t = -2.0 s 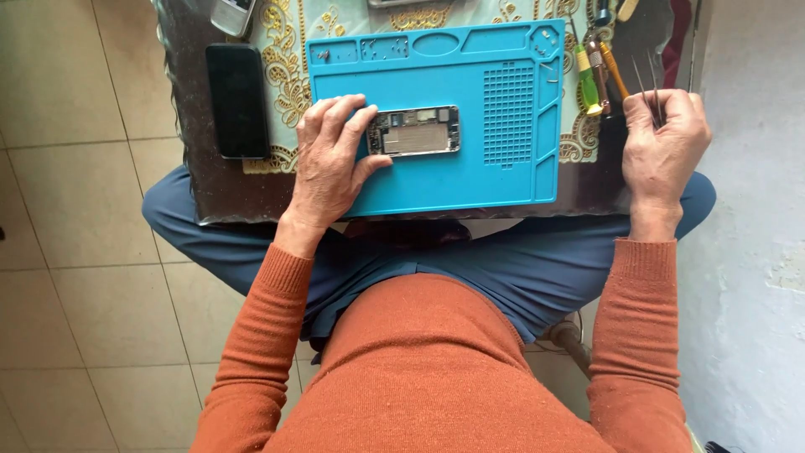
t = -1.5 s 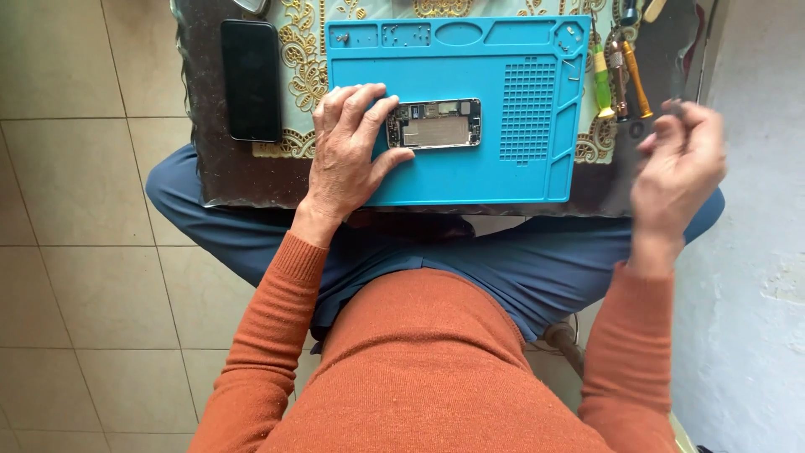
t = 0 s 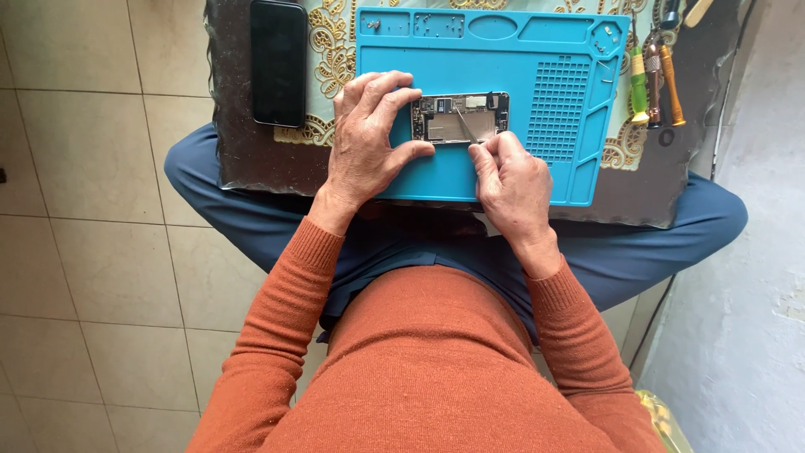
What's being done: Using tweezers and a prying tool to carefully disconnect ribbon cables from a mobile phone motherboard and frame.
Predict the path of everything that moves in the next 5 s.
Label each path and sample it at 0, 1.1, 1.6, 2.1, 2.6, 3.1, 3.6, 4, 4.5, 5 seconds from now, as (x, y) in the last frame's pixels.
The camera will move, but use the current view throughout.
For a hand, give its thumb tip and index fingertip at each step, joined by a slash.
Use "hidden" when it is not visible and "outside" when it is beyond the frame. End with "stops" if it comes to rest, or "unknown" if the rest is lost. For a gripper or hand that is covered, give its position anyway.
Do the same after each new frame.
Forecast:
metal tweezers: (467, 127) (472, 127) (471, 129) (472, 128) (559, 106) (552, 135) (552, 135) (552, 135) (552, 135) hidden
brown precision screwdriver: (653, 88) (653, 88) (653, 88) (653, 88) (653, 88) (653, 88) (652, 77) (673, 91) (569, 121) (445, 99)
right hand: (477, 146)/(483, 161) (478, 148)/(484, 163) (478, 148)/(483, 163) (481, 147)/(488, 159) (554, 128)/(566, 123) (684, 118)/(692, 112) (650, 122)/(662, 117) (675, 145)/(692, 139) (578, 120)/(611, 106) (444, 100)/(441, 79)

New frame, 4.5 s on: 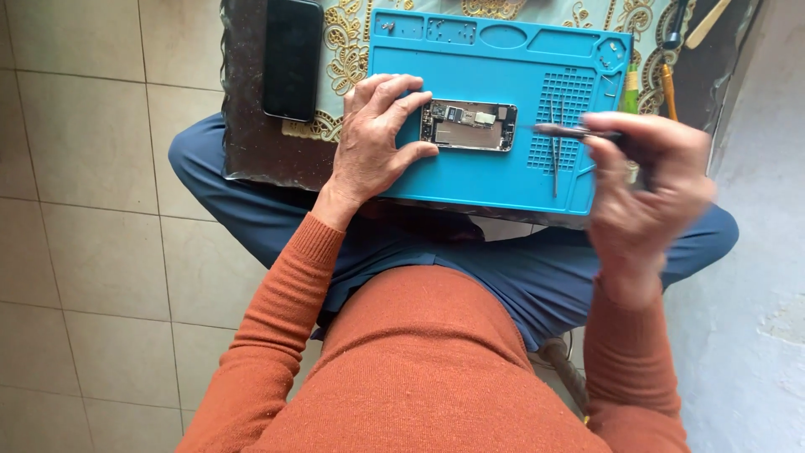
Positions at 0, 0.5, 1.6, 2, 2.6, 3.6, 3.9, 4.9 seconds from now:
brown precision screwdriver: (576, 131) (456, 102) (444, 100) hidden hidden hidden hidden hidden
right hand: (585, 130)/(618, 118) (455, 104)/(455, 83) (441, 101)/(439, 82) (418, 76)/(442, 86) (419, 105)/(433, 91) (415, 95)/(427, 86) (413, 95)/(423, 84) (438, 88)/(433, 81)

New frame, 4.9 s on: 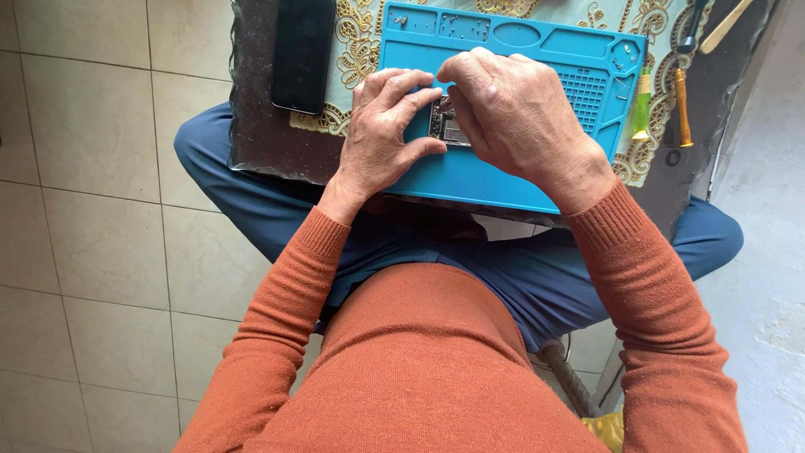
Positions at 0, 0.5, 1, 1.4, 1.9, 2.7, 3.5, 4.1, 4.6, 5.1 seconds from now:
right hand: (454, 85)/(450, 77) (456, 87)/(450, 80) (456, 90)/(453, 84) (454, 90)/(452, 85) (453, 91)/(452, 85) (451, 87)/(461, 86) (430, 86)/(446, 83) (448, 86)/(432, 75) (451, 86)/(442, 75) (452, 85)/(443, 73)

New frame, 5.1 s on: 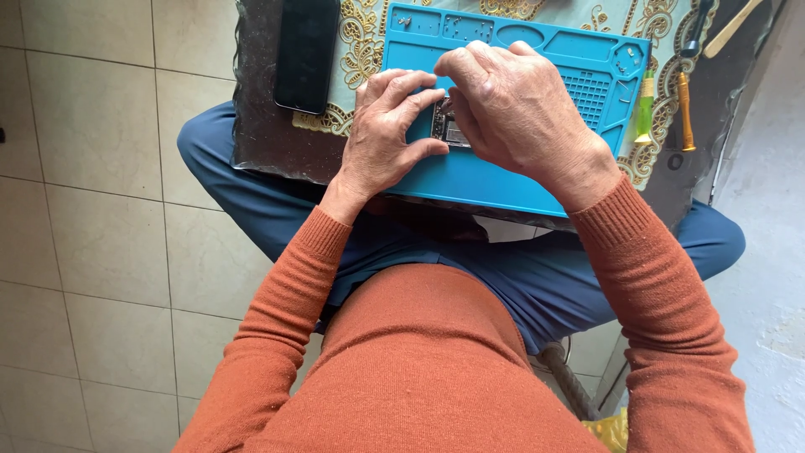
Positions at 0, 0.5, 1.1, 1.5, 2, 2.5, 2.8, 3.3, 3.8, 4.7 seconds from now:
right hand: (456, 85)/(447, 73) (455, 85)/(447, 75) (429, 94)/(434, 75) (427, 95)/(424, 73) (418, 90)/(430, 74) (425, 88)/(431, 75) (430, 88)/(430, 72) (434, 87)/(434, 74) (430, 106)/(430, 82) (432, 93)/(429, 74)

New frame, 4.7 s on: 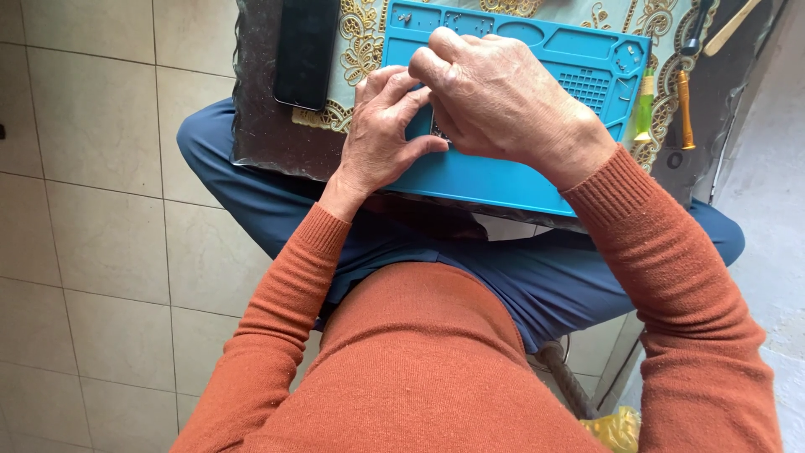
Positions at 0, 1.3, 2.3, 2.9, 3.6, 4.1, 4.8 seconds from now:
brown precision screwdriver: hidden (583, 101) (586, 134) (595, 141) stops
orange precision screwdriver: (686, 109) (686, 109) (686, 109) (686, 109) (689, 105) (713, 115) (674, 104)
right hand: (434, 90)/(431, 70) (601, 111)/(599, 94) (581, 157)/(592, 160) (630, 148)/(644, 152) (676, 140)/(700, 133) (711, 151)/(724, 146) (670, 135)/(681, 136)

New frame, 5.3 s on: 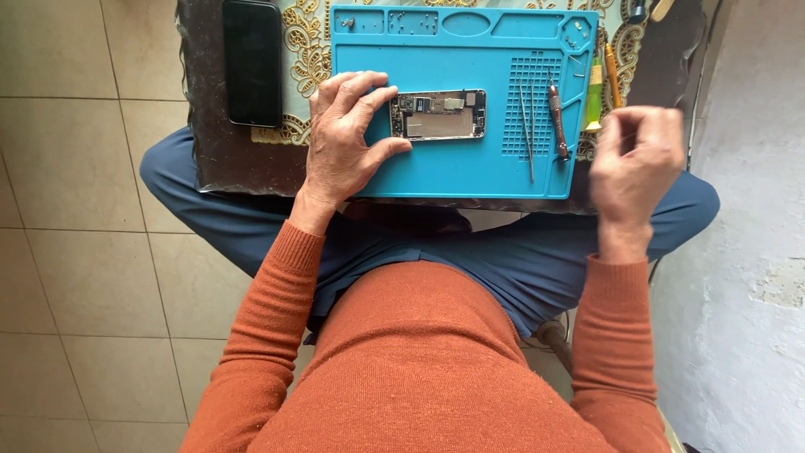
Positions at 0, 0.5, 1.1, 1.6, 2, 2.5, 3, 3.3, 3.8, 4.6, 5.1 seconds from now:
brown precision screwdriver: (557, 120) (558, 112) (521, 113) (422, 98) (420, 97) (420, 97) (418, 97) (415, 97) (398, 83) (390, 88) hidden
left hand: (414, 146)/(399, 91) (413, 146)/(396, 92) (415, 144)/(399, 93) (413, 143)/(398, 91) (413, 143)/(398, 90) (414, 143)/(399, 90) (414, 144)/(399, 90) (414, 144)/(399, 90) (495, 210)/(516, 186) (475, 208)/(482, 212) (408, 145)/(389, 87)
right hand: (613, 117)/(615, 120) (558, 136)/(570, 142) (510, 105)/(523, 93) (414, 100)/(417, 89) (409, 100)/(416, 91) (408, 97)/(415, 91) (409, 101)/(414, 94) (403, 99)/(412, 92) (388, 90)/(406, 82) (373, 80)/(406, 83) (393, 89)/(390, 77)

